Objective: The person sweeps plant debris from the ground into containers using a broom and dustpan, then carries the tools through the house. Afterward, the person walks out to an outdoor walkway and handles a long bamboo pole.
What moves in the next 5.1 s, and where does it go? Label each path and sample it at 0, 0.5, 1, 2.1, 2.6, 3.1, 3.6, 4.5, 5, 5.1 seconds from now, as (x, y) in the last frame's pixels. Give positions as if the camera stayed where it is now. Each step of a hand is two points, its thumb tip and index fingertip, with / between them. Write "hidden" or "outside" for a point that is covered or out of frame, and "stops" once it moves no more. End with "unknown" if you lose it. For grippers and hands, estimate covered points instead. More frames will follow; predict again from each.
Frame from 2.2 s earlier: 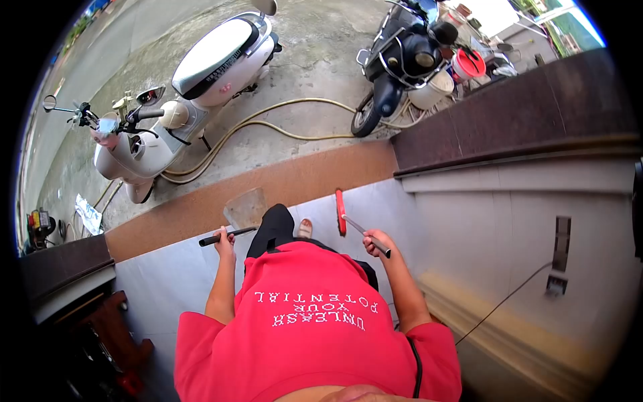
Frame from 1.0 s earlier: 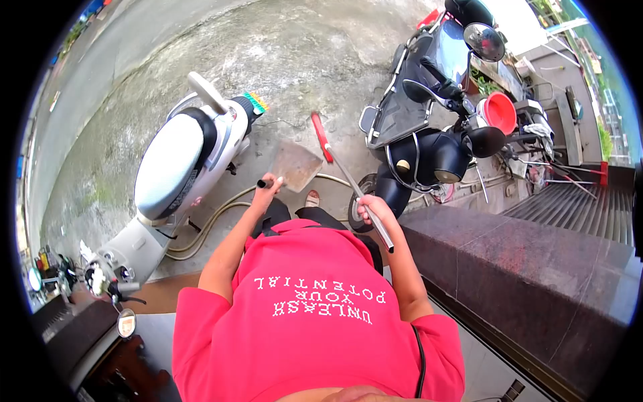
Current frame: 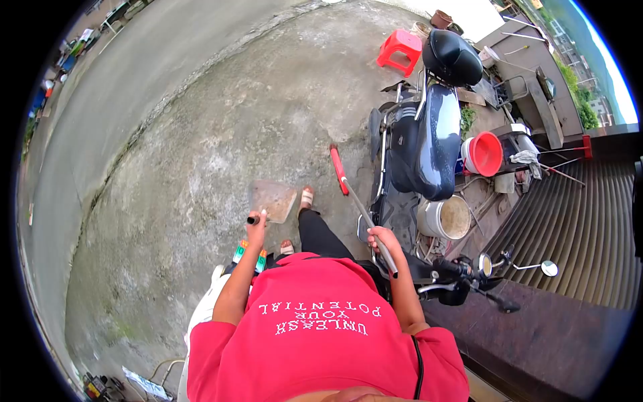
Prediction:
red broom with metal handle: (349, 188) (344, 98) (365, 38) (392, 26) (427, 13) (442, 3) (454, 10) (495, 59) (479, 47) (479, 45)
long-handled metal dustpan: (271, 203) (236, 144) (257, 67) outside outside outside outside (451, 6) stops
left hand: (264, 212)/(261, 219) (218, 146)/(218, 153) (250, 54)/(248, 60) outside outside outside outside outside stops
right hand: (370, 230)/(372, 233) (354, 103)/(358, 106) (371, 52)/(371, 53) (404, 31)/(404, 30) (423, 12)/(422, 11) (438, 3)/(438, 3) (444, 4)/(444, 4) (486, 56)/(485, 59) (472, 37)/(473, 41) (473, 35)/(473, 38)

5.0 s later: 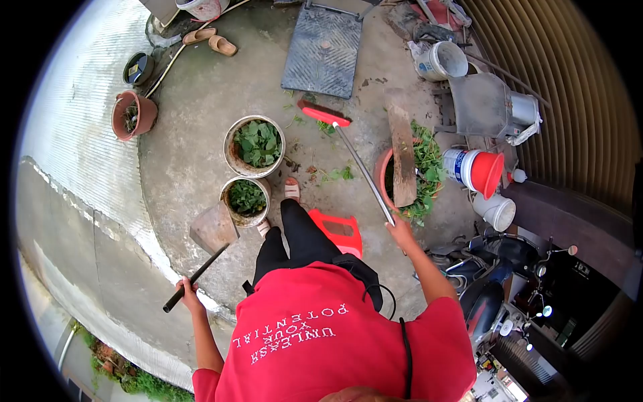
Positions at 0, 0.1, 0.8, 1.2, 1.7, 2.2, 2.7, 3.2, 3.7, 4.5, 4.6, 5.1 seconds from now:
red broom with metal handle: (343, 138) (341, 141) (348, 114) (358, 143) (382, 126) (368, 131) (330, 140) (296, 117) (300, 142) (295, 133) (304, 149) (321, 129)
long-handled metal dustpan: (215, 233) (216, 232) (222, 228) (224, 225) (233, 220) (231, 222) (223, 226) (220, 229) (216, 232) (215, 233) (215, 236) (218, 239)
left hand: (183, 278)/(186, 282) (183, 278)/(187, 282) (188, 277)/(192, 281) (192, 276)/(195, 279) (198, 268)/(200, 271) (196, 273)/(199, 275) (199, 280)/(202, 283) (204, 285)/(207, 288) (206, 291)/(209, 293) stops
right hand: (387, 225)/(391, 217) (386, 229)/(390, 221) (385, 195)/(389, 191) (377, 223)/(379, 227) (370, 172)/(370, 176) (374, 192)/(376, 193) (361, 207)/(366, 202) (327, 176)/(332, 169) (358, 208)/(359, 198) (342, 187)/(346, 179) (355, 200)/(356, 193) (346, 183)/(352, 179)

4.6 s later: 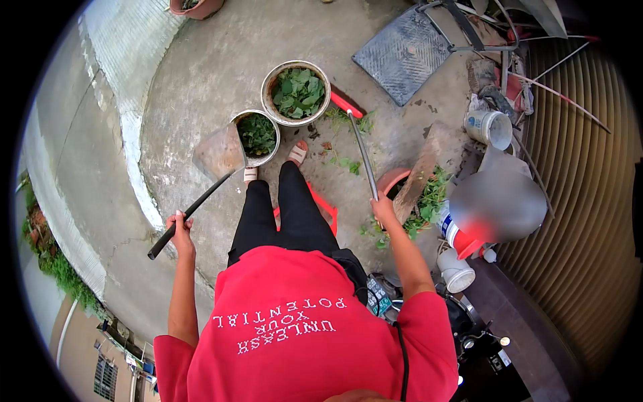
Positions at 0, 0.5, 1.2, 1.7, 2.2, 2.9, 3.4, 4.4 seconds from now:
red broom with metal handle: (355, 126) (380, 119) (351, 125) (340, 112) (339, 131) (327, 167) (324, 164) (356, 184)
long-handled metal dustpan: (221, 157) (222, 162) (222, 165) (225, 164) (223, 165) (216, 179) (223, 168) (233, 170)
left hand: (178, 213)/(179, 217) (177, 216)/(179, 220) (171, 215)/(173, 220) (170, 216)/(172, 219) (171, 215)/(172, 220) (163, 216)/(164, 219) (169, 206)/(170, 209) (187, 200)/(187, 205)
right hand: (373, 199)/(376, 194) (372, 179)/(377, 179) (343, 206)/(344, 208) (340, 196)/(344, 195) (341, 199)/(344, 204) (320, 230)/(322, 232) (324, 232)/(324, 232) (359, 256)/(360, 256)

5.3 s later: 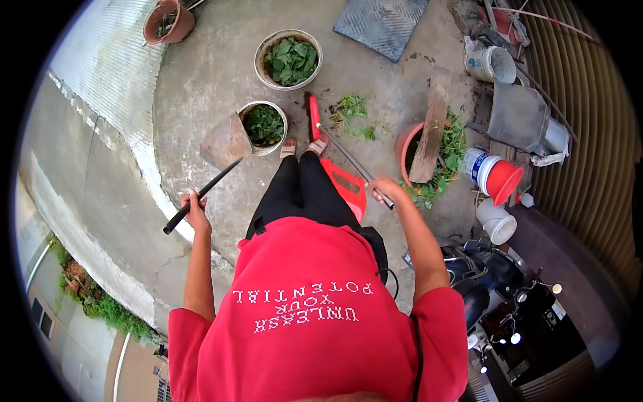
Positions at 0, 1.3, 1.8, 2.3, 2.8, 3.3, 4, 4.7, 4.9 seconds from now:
red broom with metal handle: (328, 135) (336, 128) (343, 139) (370, 143) (366, 163) (381, 169) (387, 168) (395, 138) (413, 131)
long-handled metal dustpan: (226, 147) (241, 138) (272, 122) (288, 137) (296, 141) (323, 131) (344, 128) (342, 120) (344, 119)
left hand: (191, 191)/(194, 197) (197, 171)/(197, 177) (219, 165)/(217, 170) (234, 178)/(229, 182) (244, 181)/(236, 185) (278, 178)/(270, 178) (319, 185)/(311, 181) (326, 183)/(316, 179) (329, 190)/(319, 185)
right hand: (367, 186)/(369, 189) (357, 189)/(360, 190) (367, 213)/(368, 214) (385, 230)/(385, 228) (392, 232)/(392, 229) (382, 260)/(382, 255) (379, 225)/(380, 227) (384, 199)/(386, 199) (392, 188)/(397, 186)

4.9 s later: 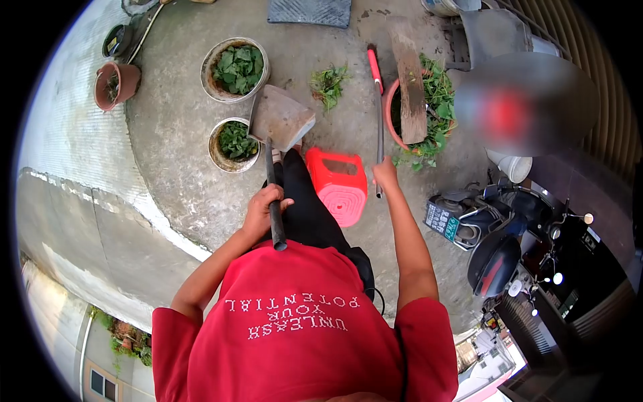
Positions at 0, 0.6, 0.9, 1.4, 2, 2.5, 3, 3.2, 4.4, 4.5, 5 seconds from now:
red broom with metal handle: (379, 96) (355, 85) (348, 62) (349, 87) (333, 87) (359, 86) (347, 103) (330, 111) (313, 119) (330, 115) (328, 124)
long-handled metal dustpan: (279, 122) (294, 113) (290, 99) (271, 98) (272, 104) (279, 99) (281, 91) (278, 94) (268, 104) stops
pile of green plant debris: (328, 84) (328, 84) (328, 84) (328, 84) (328, 84) (328, 84) (322, 92) (309, 102) (275, 102) stops
left hand: (291, 203)/(278, 202) (300, 154)/(290, 152) (303, 139)/(295, 138) (281, 139)/(277, 134) (275, 142)/(268, 139) (287, 134)/(281, 132) (272, 111)/(266, 111) (267, 114)/(262, 115) (260, 126)/(252, 123) (257, 129)/(250, 125) (249, 130)/(244, 128)
right hand: (375, 166)/(381, 161) (379, 170)/(385, 164) (369, 129)/(375, 129) (388, 152)/(386, 158) (377, 166)/(381, 166) (372, 153)/(372, 158) (365, 183)/(371, 183) (368, 191)/(373, 191) (367, 211)/(367, 208) (363, 205)/(364, 202) (351, 206)/(352, 204)

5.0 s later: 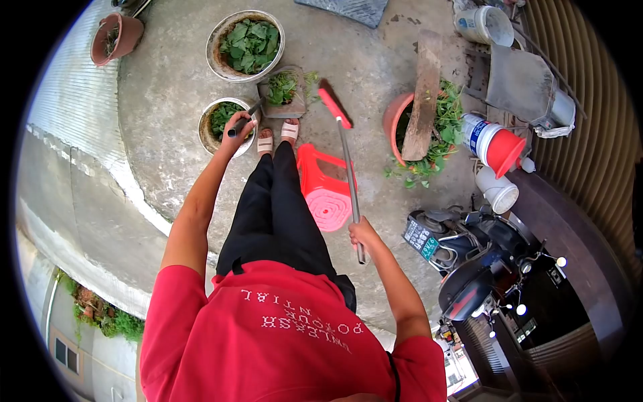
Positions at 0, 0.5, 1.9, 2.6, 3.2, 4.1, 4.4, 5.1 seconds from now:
red broom with metal handle: (343, 135) (348, 108) (295, 119) (321, 117) (312, 133) (338, 125) (337, 147) (343, 170)
long-handled metal dustpan: (279, 96) (273, 99) (260, 105) (256, 105) (252, 106) (257, 109) (258, 113) (254, 171)
pile of green plant debris: (281, 87) (275, 91) (262, 98) (258, 96) (255, 96) (259, 101) (261, 105) (268, 141)
left hand: (254, 123)/(249, 119) (252, 124)/(248, 123) (248, 125)/(241, 125) (246, 122)/(239, 121) (247, 126)/(240, 124) (256, 130)/(249, 129) (257, 137)/(252, 138) (236, 158)/(223, 166)
right hand: (350, 227)/(352, 226) (359, 209)/(363, 205) (306, 212)/(311, 211) (349, 220)/(355, 213) (347, 237)/(352, 230) (356, 235)/(363, 230) (356, 237)/(362, 233) (361, 238)/(367, 242)

